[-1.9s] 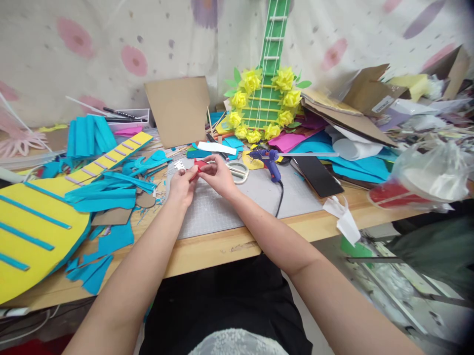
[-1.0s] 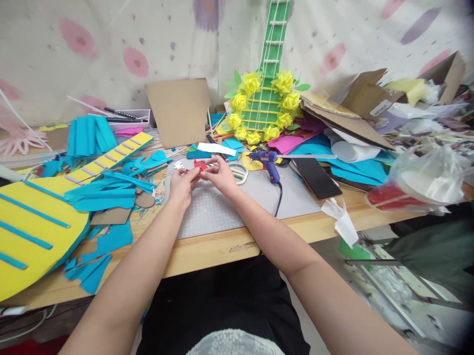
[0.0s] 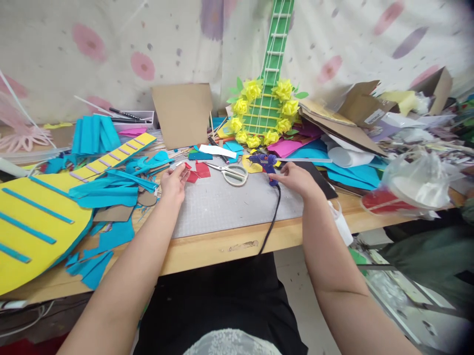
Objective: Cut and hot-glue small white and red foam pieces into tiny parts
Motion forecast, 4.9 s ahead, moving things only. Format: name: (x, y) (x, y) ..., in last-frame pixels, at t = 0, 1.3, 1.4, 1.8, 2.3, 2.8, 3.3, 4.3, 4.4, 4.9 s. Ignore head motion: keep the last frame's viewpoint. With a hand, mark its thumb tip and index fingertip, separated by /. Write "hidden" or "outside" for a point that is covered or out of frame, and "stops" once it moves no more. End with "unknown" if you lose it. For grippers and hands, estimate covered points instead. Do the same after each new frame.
blue hot glue gun: (268, 164) (218, 166) (217, 166) (218, 167) (218, 166) (218, 166) (219, 168) (264, 155) (269, 157) (268, 164)
right hand: (268, 175)/(279, 176) (210, 173)/(212, 169) (209, 173)/(212, 169) (209, 173)/(213, 172) (210, 173)/(213, 170) (210, 174)/(214, 171) (210, 175)/(213, 171) (252, 160)/(256, 158) (258, 162)/(264, 161) (259, 171)/(270, 167)

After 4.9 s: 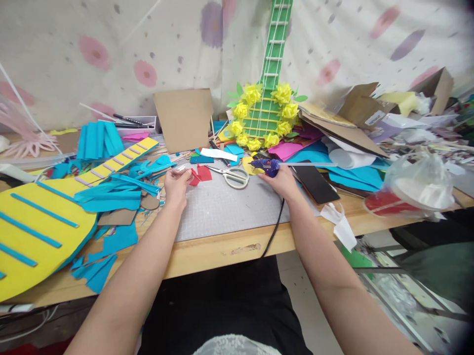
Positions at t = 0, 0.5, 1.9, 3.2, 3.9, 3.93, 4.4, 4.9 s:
small red and white foam piece: (191, 172) (196, 173) (197, 173) (200, 170) (219, 160) (214, 163) (206, 175) (209, 169)
left hand: (192, 170)/(177, 173) (194, 170)/(182, 173) (197, 169)/(186, 171) (186, 164)/(182, 169) (204, 170)/(202, 181) (204, 170)/(202, 181) (211, 181)/(207, 185) unknown
right hand: (260, 174)/(271, 169) (211, 179)/(216, 168) (197, 176)/(204, 168) (202, 178)/(199, 172) (214, 163)/(214, 156) (212, 164)/(212, 160) (205, 169)/(210, 178) (208, 168)/(215, 177)

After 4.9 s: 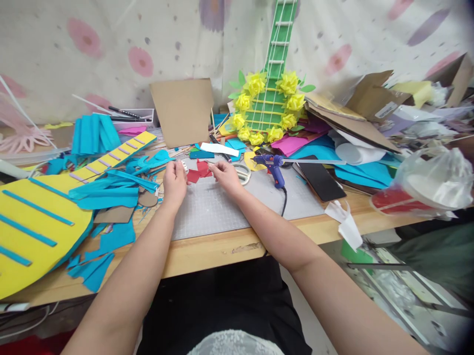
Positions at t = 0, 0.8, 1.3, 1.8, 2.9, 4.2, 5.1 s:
white-handled scissors: (241, 174) (241, 174) (241, 174) (241, 174) (241, 174) (235, 164) (222, 177)
small red and white foam piece: (209, 165) (205, 167) (211, 167) (206, 172) (210, 176) (197, 170) (188, 168)
right hand: (207, 163)/(215, 173) (204, 165)/(209, 171) (209, 162)/(218, 166) (203, 168)/(213, 170) (207, 175)/(212, 167) (237, 172)/(238, 168) (220, 183)/(228, 177)

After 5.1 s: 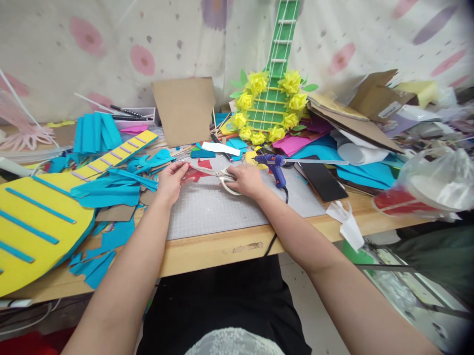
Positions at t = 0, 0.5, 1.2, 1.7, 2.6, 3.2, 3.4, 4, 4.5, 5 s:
left hand: (190, 164)/(189, 163) (191, 163)/(189, 163) (192, 164)/(190, 164) (191, 163)/(190, 163) (191, 163)/(189, 163) (191, 163)/(189, 163) (195, 164)/(190, 166) (200, 173)/(194, 168) (197, 172)/(193, 169) (196, 172)/(194, 171)

